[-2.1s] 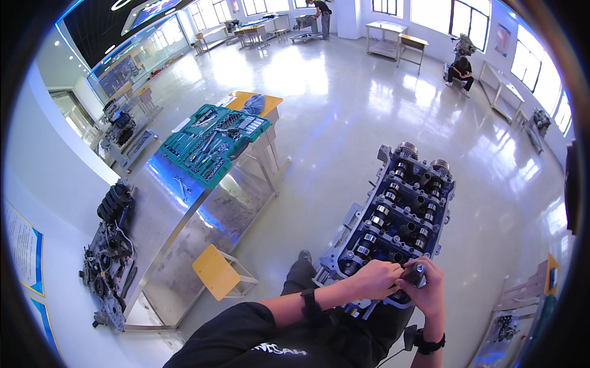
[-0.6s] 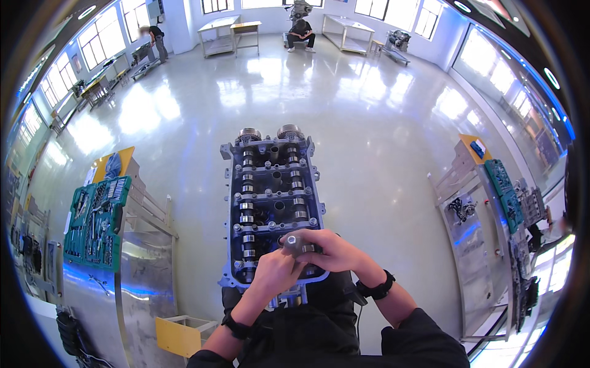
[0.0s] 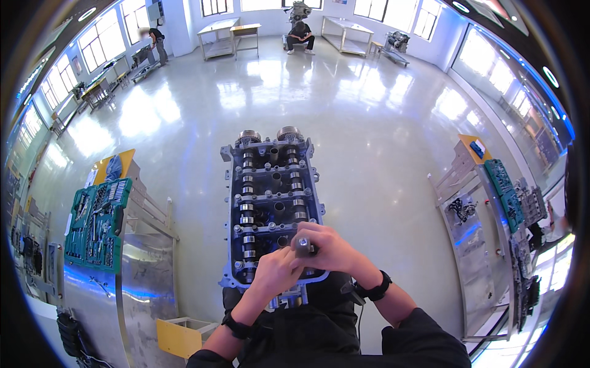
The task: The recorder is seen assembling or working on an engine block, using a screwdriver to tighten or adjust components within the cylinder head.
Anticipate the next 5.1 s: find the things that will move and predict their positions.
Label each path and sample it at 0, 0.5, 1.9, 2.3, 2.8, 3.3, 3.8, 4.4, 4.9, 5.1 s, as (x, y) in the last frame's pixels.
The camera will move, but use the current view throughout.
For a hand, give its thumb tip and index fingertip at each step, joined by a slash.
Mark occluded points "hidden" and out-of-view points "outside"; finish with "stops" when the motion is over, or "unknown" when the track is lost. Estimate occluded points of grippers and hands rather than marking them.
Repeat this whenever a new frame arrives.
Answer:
black-handled screwdriver: (302, 247) (303, 251) (303, 250) (302, 253) (303, 249) (302, 237) (257, 245) (203, 263) (238, 271) (257, 275)
left hand: (303, 262)/(301, 256) (303, 262)/(299, 250) (305, 261)/(300, 253) (303, 260)/(300, 256) (301, 264)/(298, 259) (272, 254)/(273, 244) (245, 262)/(248, 255) (247, 264)/(242, 258) (247, 253)/(236, 245) (261, 258)/(252, 255)
right hand: (294, 260)/(295, 242) (302, 261)/(282, 241) (306, 259)/(288, 241) (303, 265)/(295, 243) (291, 260)/(299, 237) (296, 242)/(300, 214) (253, 255)/(250, 226) (226, 274)/(216, 257) (204, 240)/(201, 222) (250, 271)/(255, 265)

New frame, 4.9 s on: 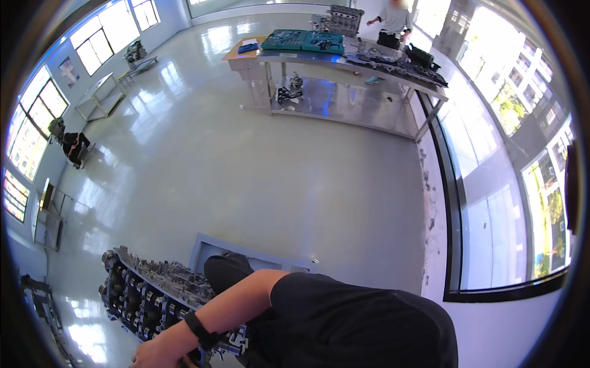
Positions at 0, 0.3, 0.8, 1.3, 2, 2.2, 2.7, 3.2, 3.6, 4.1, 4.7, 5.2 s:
black-handled screwdriver: outside (193, 362) (187, 363) (186, 360) (186, 363) (188, 364) (187, 362) (183, 360) (181, 358) (179, 359) (182, 362) (186, 367)
right hand: outside outside outside (154, 355)/(143, 347) outside/(163, 362) (169, 367)/(163, 367) outside/(161, 367) (165, 364)/(160, 366) (161, 365)/(155, 362) outside/(152, 364) (161, 363)/(156, 362) (162, 362)/(157, 360)

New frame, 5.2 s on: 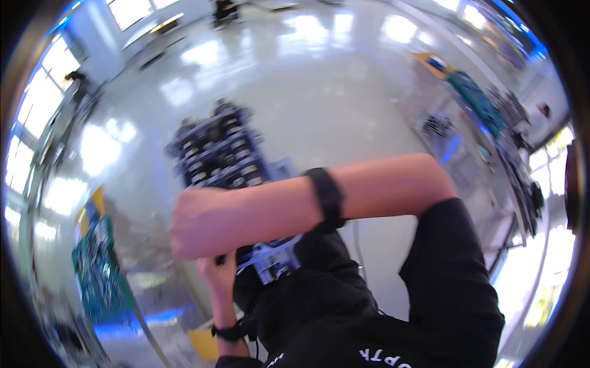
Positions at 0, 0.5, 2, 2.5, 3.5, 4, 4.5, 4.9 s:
black-handled screwdriver: (219, 259) (221, 264) (225, 240) (225, 241) (222, 239) (226, 242) (223, 244) (227, 248)
right hand: (214, 238)/(211, 233) (216, 249)/(208, 247) (221, 233)/(206, 239) (216, 236)/(212, 231) (218, 230)/(201, 235) (198, 242)/(202, 227) (218, 240)/(207, 239) (210, 246)/(202, 236)

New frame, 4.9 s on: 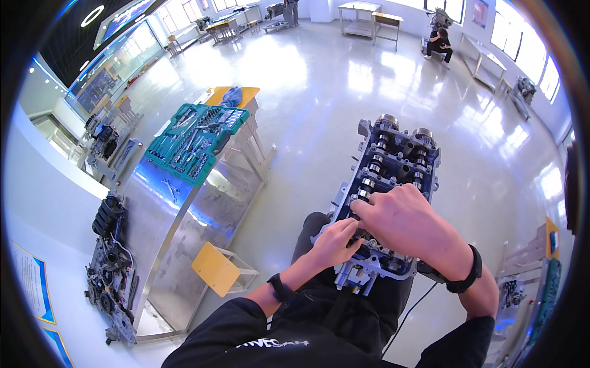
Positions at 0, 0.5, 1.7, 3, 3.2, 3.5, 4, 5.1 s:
black-handled screwdriver: (360, 233) (338, 223) (338, 226) (335, 228) (336, 228) (337, 225) hidden (341, 234)
left hand: (361, 239)/(359, 227) (347, 219)/(345, 211) (347, 218)/(353, 207) (345, 220)/(346, 213) (347, 222)/(348, 210) (344, 222)/(346, 210) (346, 223)/(348, 217) (346, 227)/(349, 217)
right hand: (368, 222)/(371, 211) (346, 199)/(348, 195) (337, 200)/(334, 193) (340, 206)/(335, 198) (338, 206)/(335, 197) (335, 201)/(334, 195) (347, 219)/(342, 210) (352, 218)/(350, 210)

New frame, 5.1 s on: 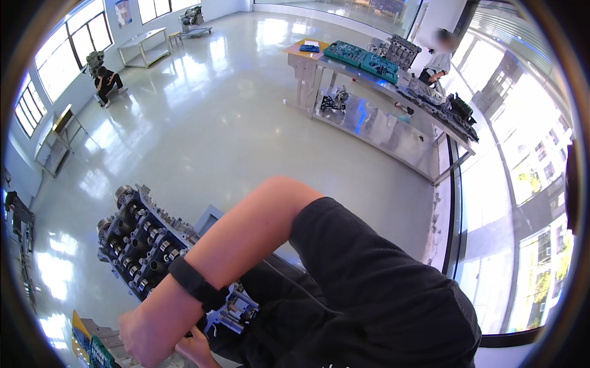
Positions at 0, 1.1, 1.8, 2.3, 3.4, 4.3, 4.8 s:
right hand: (164, 333)/(158, 332) (160, 334)/(152, 332) (162, 329)/(156, 329) (174, 319)/(167, 318) (169, 325)/(159, 322) (169, 307)/(162, 303) (167, 306)/(162, 303)

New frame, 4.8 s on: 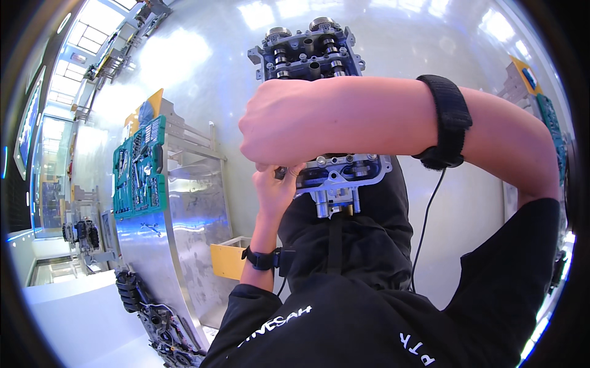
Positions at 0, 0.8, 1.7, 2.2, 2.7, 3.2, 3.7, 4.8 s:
black-handled screwdriver: (280, 172) (288, 183) (282, 171) (283, 176) (285, 184) (287, 180) (285, 177) (283, 176)
left hand: (298, 158)/(291, 151) (308, 171)/(301, 164) (305, 162)/(298, 160) (299, 162)/(297, 162) (296, 169)/(298, 170) (300, 168)/(299, 162) (306, 163)/(302, 161) (301, 161)/(299, 161)
right hand: (319, 139)/(316, 132) (303, 160)/(302, 153) (295, 152)/(286, 147) (303, 157)/(288, 148) (299, 164)/(291, 156) (295, 169)/(290, 151) (307, 163)/(293, 154) (291, 158)/(286, 150)

